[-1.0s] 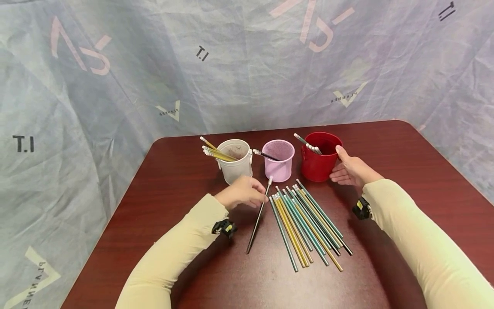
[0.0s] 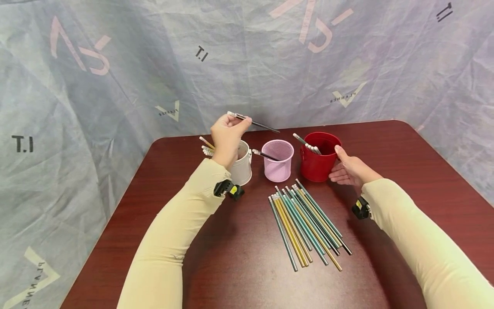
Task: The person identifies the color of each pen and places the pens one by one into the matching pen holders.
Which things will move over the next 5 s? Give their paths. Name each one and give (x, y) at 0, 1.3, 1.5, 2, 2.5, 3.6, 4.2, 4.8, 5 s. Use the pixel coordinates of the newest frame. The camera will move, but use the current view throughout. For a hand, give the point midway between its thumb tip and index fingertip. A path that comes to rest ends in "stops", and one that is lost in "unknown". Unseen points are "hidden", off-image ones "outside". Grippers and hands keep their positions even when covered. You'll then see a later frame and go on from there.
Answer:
black pencil: (255, 123) (271, 149) (272, 150) (271, 157) (269, 157) (269, 157) hidden hidden hidden
teal pencil: (283, 233) (283, 233) (283, 233) (283, 233) (283, 233) (261, 230) (292, 168) (317, 116) (313, 124)
left hand: (247, 119) (271, 147) (272, 149) (264, 154) (268, 201) (273, 211) (289, 162) (310, 111) (308, 116)

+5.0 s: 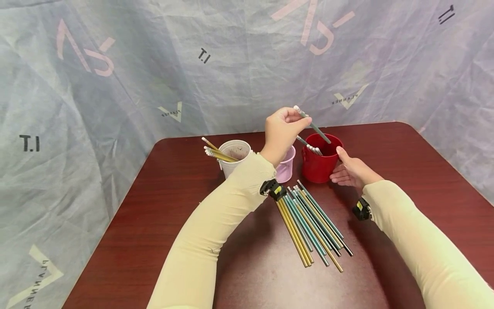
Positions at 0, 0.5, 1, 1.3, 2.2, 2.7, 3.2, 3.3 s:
teal pencil: (313, 125) (308, 141) (308, 143) (308, 145) hidden hidden hidden hidden
yellow pencil: (291, 233) (291, 233) (291, 233) (291, 233) (291, 231) (270, 237) (261, 198) hidden
left hand: (309, 117) (306, 134) (303, 138) (301, 142) (277, 208) (272, 214) (267, 176) unknown

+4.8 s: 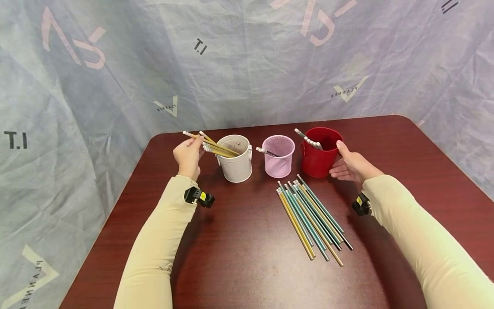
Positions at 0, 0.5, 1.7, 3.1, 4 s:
yellow pencil: (295, 225) (295, 225) (295, 225) (269, 207) hidden
left hand: (202, 135) (210, 143) (274, 203) (282, 189) unknown

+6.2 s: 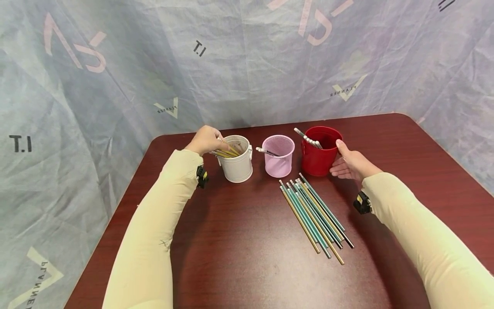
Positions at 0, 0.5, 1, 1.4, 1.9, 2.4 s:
left hand: (227, 149) (228, 127) (284, 178) (285, 197) (287, 202) unknown

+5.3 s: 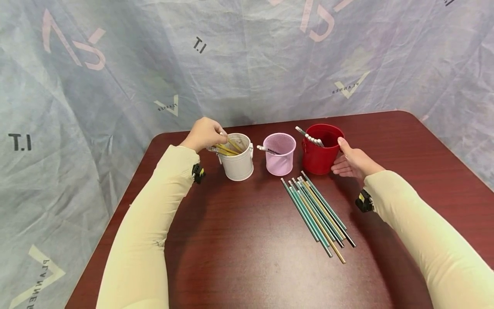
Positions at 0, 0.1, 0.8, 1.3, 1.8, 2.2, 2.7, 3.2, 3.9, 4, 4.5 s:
teal pencil: (299, 210) (299, 210) (299, 210) (299, 210) (300, 211) (295, 213) (284, 209) (296, 150) (298, 125) (298, 125) (304, 128)
left hand: (224, 140) (223, 143) (266, 159) (288, 198) (291, 201) (288, 203) (287, 202) (295, 150) (297, 122) (297, 123) (304, 126)

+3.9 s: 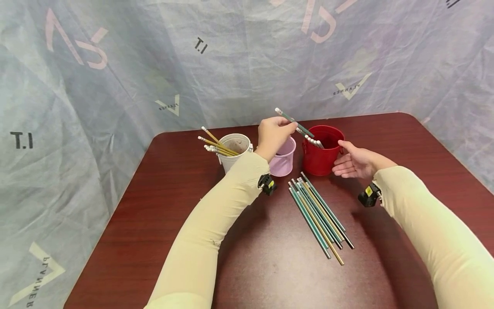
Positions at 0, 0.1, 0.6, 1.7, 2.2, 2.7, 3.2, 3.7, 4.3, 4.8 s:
teal pencil: (298, 126) (298, 126) (304, 128) (308, 139) hidden hidden hidden hidden hidden hidden
left hand: (297, 123) (297, 124) (304, 127) (305, 140) (294, 173) (247, 175) (227, 161) (227, 161) (230, 167) (236, 165)
right hand: (337, 153) (337, 153) (337, 153) (337, 154) (336, 153) (336, 153) (337, 154) (335, 179) (324, 196) (316, 197)

